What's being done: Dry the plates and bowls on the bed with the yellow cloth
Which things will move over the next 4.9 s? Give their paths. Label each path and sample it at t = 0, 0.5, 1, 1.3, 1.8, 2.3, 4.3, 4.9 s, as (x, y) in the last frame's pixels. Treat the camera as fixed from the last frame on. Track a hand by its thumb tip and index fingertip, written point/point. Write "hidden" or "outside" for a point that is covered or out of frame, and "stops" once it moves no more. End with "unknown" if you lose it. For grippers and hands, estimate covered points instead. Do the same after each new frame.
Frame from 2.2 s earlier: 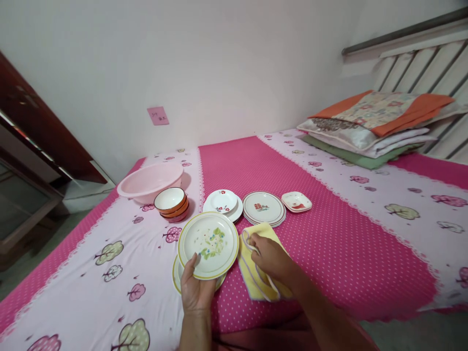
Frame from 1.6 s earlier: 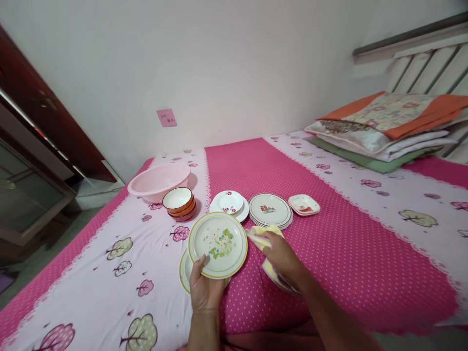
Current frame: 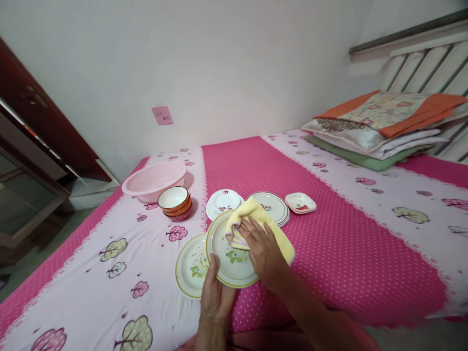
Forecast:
yellow-rimmed floral plate: (235, 250) (217, 244) (239, 245) (237, 255) (220, 245) (232, 244) hidden (236, 249)
yellow cloth: (260, 231) (255, 256) (236, 255) (249, 239) (254, 245) (231, 268) (233, 266) (255, 250)
left hand: (213, 254)/(223, 238) (195, 254)/(210, 240) (205, 258)/(212, 249) (212, 253)/(222, 236) (196, 253)/(211, 236) (205, 255)/(209, 253) unknown
right hand: (254, 245)/(235, 228) (245, 275)/(229, 266) (224, 272)/(208, 255) (244, 251)/(226, 231) (248, 258)/(235, 255) (232, 278)/(207, 263) (227, 269)/(211, 254) (257, 238)/(243, 224)

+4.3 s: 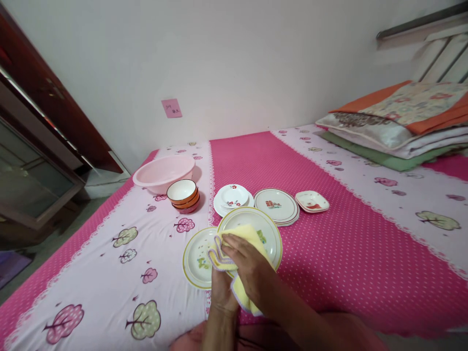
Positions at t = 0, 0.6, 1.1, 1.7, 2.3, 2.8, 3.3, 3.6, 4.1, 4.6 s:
yellow-rimmed floral plate: hidden (243, 243) (232, 240) (258, 243) (244, 244) (239, 241) (255, 242) (249, 249) (243, 243) (248, 241)
yellow cloth: (240, 260) (264, 245) (265, 266) (245, 254) (268, 246) (260, 256) (249, 268) (264, 252) (274, 261) (255, 285)
right hand: (234, 263)/(219, 247) (265, 234)/(251, 220) (254, 262)/(244, 272) (240, 253)/(226, 239) (261, 238)/(250, 233) unknown

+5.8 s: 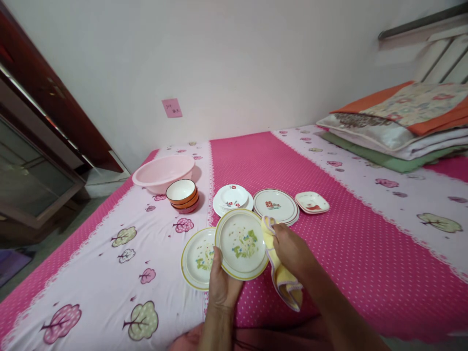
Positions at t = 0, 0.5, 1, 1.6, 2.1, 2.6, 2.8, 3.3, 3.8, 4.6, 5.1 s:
yellow-rimmed floral plate: (243, 244) (238, 244) (237, 243) (246, 236) (253, 243) (222, 235) (224, 236) (230, 241) (237, 241) (232, 242) (237, 245)
yellow cloth: (281, 266) (281, 274) (279, 277) (279, 277) (279, 277) (279, 277) (264, 260) (277, 256) (183, 254) (200, 316) (182, 264)
left hand: (215, 247)/(230, 232) (211, 244)/(223, 232) (212, 243)/(226, 232) (231, 247)/(206, 232) (257, 262)/(254, 241) (211, 246)/(207, 233) (214, 250)/(209, 234) (227, 257)/(221, 235) (238, 262)/(237, 241) (203, 248)/(228, 238) unknown
right hand: (279, 237)/(271, 232) (268, 241)/(262, 240) (257, 234)/(262, 246) (267, 223)/(260, 225) (271, 232)/(264, 235) (261, 304)/(248, 256) (260, 283)/(250, 251) (287, 251)/(288, 231) (233, 257)/(220, 230) (251, 305)/(238, 276) (223, 265)/(210, 242)

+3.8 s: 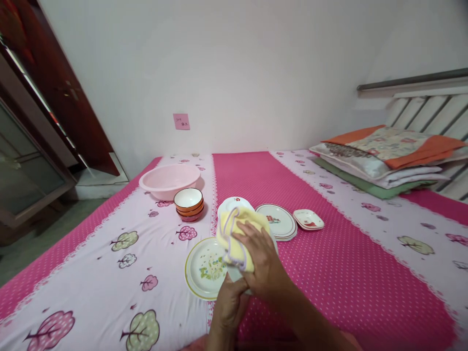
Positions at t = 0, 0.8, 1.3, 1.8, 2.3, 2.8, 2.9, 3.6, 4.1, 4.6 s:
yellow-rimmed floral plate: (247, 248) (241, 249) (245, 253) (249, 256) (246, 253) (254, 258) (252, 260) (239, 253) (250, 255) (241, 253)
yellow cloth: (241, 237) (258, 281) (236, 246) (263, 244) (251, 287) (234, 243) (239, 234) (255, 287) (243, 254) (264, 245)
left hand: (250, 267)/(246, 248) (213, 254)/(238, 245) unknown
right hand: (243, 263)/(232, 235) (260, 312)/(248, 281) (233, 271)/(221, 248) (264, 251)/(261, 229) (247, 322)/(231, 290) (231, 269)/(219, 243) (237, 258)/(227, 232) (253, 318)/(238, 288) (230, 287)/(216, 258) (258, 250)/(256, 229)

